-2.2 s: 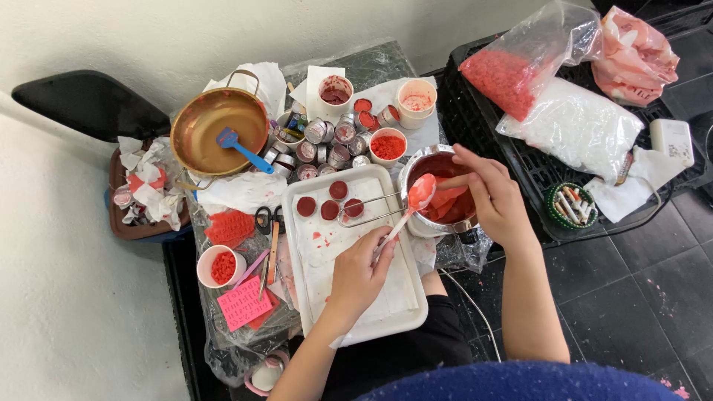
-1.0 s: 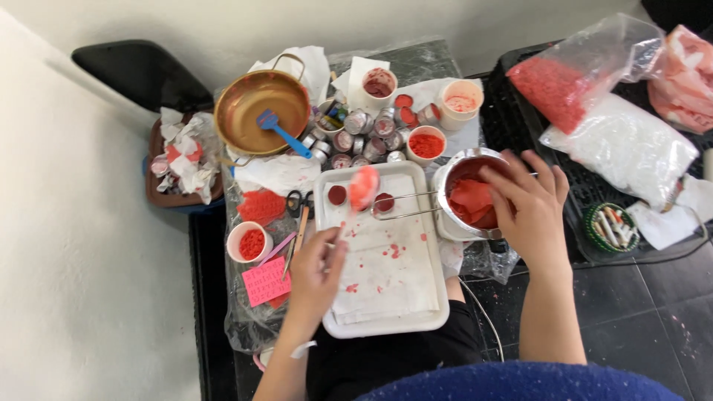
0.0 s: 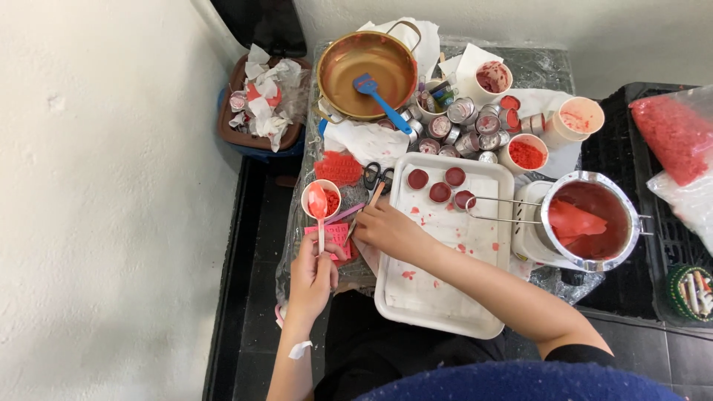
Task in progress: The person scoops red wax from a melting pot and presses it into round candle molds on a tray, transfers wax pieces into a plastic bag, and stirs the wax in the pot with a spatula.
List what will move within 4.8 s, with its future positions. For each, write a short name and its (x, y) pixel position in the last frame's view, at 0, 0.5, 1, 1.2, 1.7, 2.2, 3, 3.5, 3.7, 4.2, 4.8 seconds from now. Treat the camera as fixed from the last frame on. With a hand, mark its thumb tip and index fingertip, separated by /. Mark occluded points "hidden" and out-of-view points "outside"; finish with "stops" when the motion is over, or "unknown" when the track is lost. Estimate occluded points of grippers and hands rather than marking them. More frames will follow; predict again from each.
wax-coated white plastic spoon: (320, 216) (441, 201) (566, 214) (574, 213) (576, 230) (568, 228) (583, 223) (581, 230) (578, 230) (583, 233) (581, 239)
thin metal spatula: (351, 229) (493, 228) (598, 231) (609, 229) (624, 222) (623, 229) (621, 237) (633, 226) (635, 224) (623, 239) (627, 229)
left hand: (325, 252)/(332, 235) (434, 229)/(445, 219) (556, 238)/(567, 223) (563, 239)/(572, 221) (566, 254)/(576, 236) (557, 251)/(568, 241) (560, 250)/(574, 223) (562, 254)/(571, 228) (556, 257)/(566, 232) (562, 253)/(573, 232) (556, 259)/(568, 238)
right hand: (369, 238)/(366, 238) (496, 236)/(503, 231) (594, 241)/(599, 233) (602, 238)/(611, 232) (618, 234)/(623, 226) (613, 237)/(622, 231) (611, 243)/(618, 235) (621, 230)/(627, 222) (622, 227)/(629, 221) (610, 246)/(617, 248) (619, 235)/(622, 238)

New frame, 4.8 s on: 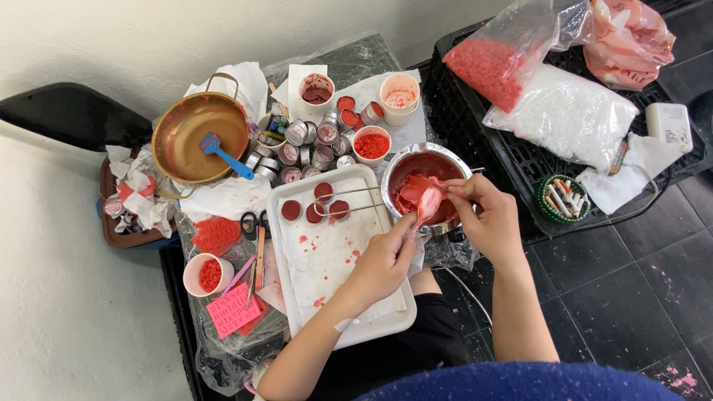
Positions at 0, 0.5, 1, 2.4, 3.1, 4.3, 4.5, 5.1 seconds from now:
wax-coated white plastic spoon: (424, 212) (410, 200) (410, 193) (414, 185) (413, 184) (416, 182) (418, 180) (424, 173)
left hand: (413, 239)/(416, 214) (400, 228)/(402, 206) (399, 213)/(394, 206) (401, 213)/(406, 189) (399, 210)/(401, 189) (404, 204)/(407, 185) (404, 201)/(407, 183) (410, 195)/(415, 175)
right hand: (453, 192)/(456, 194) (452, 191)/(455, 181) (451, 204)/(451, 195) (460, 189)/(457, 179) (460, 187)/(457, 178) (451, 191)/(449, 182) (444, 196)/(441, 187) (461, 187)/(459, 177)

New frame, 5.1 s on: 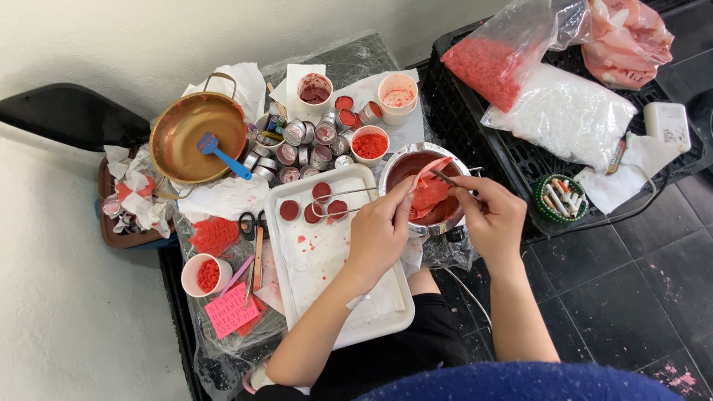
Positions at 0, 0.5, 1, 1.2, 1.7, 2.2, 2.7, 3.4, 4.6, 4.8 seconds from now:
left hand: (410, 196)/(414, 177) (413, 195)/(416, 178) (409, 197)/(413, 181) (407, 199)/(413, 181) (408, 196)/(415, 179) (405, 197)/(411, 179) (400, 203)/(402, 188) (401, 207)/(404, 191) (400, 208)/(406, 182) (401, 208)/(405, 183)
right hand: (460, 189)/(458, 178) (451, 197)/(448, 186) (451, 194)/(446, 183) (465, 182)/(462, 172) (454, 190)/(450, 180) (450, 191)/(445, 185) (445, 185)/(446, 173) (448, 190)/(439, 178) (445, 183)/(436, 170) (446, 181)/(436, 170)

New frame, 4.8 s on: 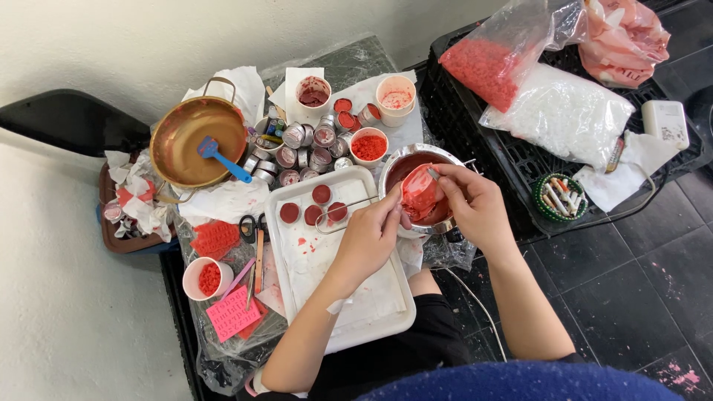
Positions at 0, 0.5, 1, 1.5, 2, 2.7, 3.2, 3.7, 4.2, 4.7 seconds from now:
wax-coated white plastic spoon: (411, 183) (414, 182) (419, 183) (419, 182) (416, 185) (418, 186) (418, 180) (432, 180) (414, 175) (414, 175)
thin metal spatula: (439, 178) (456, 181) (439, 190) (449, 182) (455, 174) (449, 182) (449, 182) (453, 181) (439, 183) (452, 179)
left hand: (399, 208)/(403, 183) (400, 208)/(408, 181) (403, 209)/(410, 184) (404, 209)/(412, 181) (394, 216)/(406, 177) (393, 218)/(407, 175) (393, 212)/(406, 171) (416, 202)/(421, 183) (403, 194)/(402, 178) (402, 201)/(402, 174)
right hand: (444, 181)/(433, 169) (447, 183)/(445, 173) (442, 190)/(434, 181) (445, 186)/(439, 180) (457, 180)/(452, 176) (440, 191)/(436, 187) (441, 192)/(440, 194) (440, 187)/(439, 179) (444, 184)/(442, 178) (442, 181)/(448, 172)

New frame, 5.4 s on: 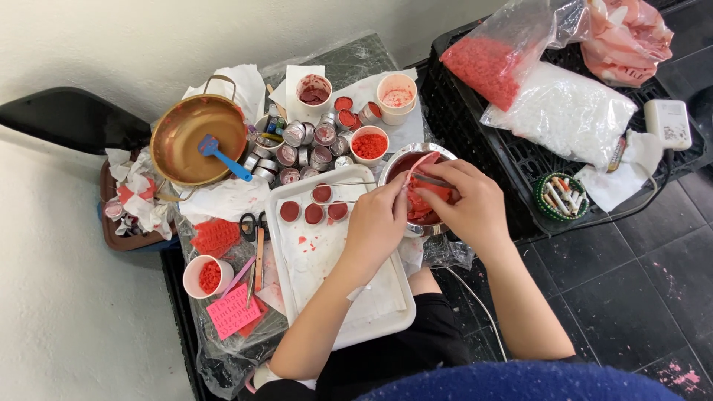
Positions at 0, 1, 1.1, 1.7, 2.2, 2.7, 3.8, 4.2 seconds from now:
thin metal spatula: (435, 180) (443, 183) (444, 182) (440, 176) (430, 179) (431, 182) (449, 191) (438, 189)
left hand: (403, 191)/(410, 172) (401, 189)/(409, 172) (403, 190)/(410, 173) (405, 188)/(412, 167) (405, 187)/(410, 164) (414, 184)/(418, 157) (402, 185)/(402, 167) (395, 192)/(391, 179)
right hand: (423, 190)/(426, 167) (435, 185)/(438, 174) (442, 185)/(438, 171) (446, 177)/(442, 168) (433, 180)/(429, 172) (435, 185)/(428, 182) (431, 186)/(447, 186) (443, 196)/(432, 182)

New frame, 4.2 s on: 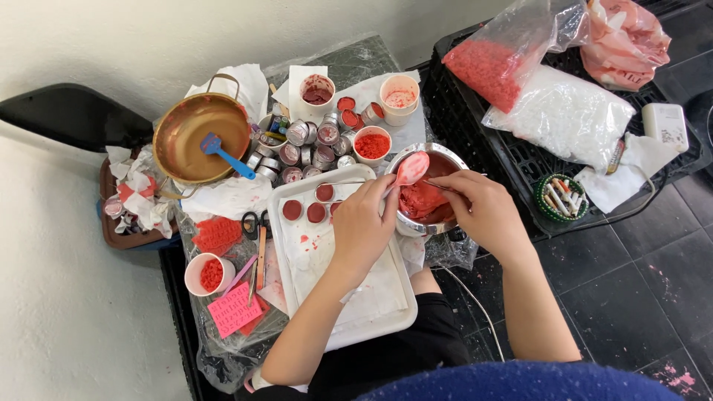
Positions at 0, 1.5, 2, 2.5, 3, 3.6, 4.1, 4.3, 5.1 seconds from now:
wax-coated white plastic spoon: (405, 176) (252, 267) stops
thin metal spatula: (440, 187) (430, 187) (422, 186) (421, 187) (425, 190) (429, 183) (453, 192) (449, 185) (439, 184)
left hand: (397, 190)/(393, 177) (300, 239)/(295, 230) (357, 179)/(363, 171) (363, 180)/(362, 177) (367, 198)/(369, 197) (393, 182)/(383, 180) (423, 196)/(419, 189) (420, 197)/(410, 193) (302, 241)/(302, 229)
right hand: (445, 194)/(434, 180) (424, 188)/(423, 175) (419, 189)/(418, 178) (418, 190)/(418, 179) (420, 193)/(422, 183) (426, 187)/(426, 174) (434, 189)/(447, 185) (444, 187)/(444, 180) (429, 186)/(440, 181)

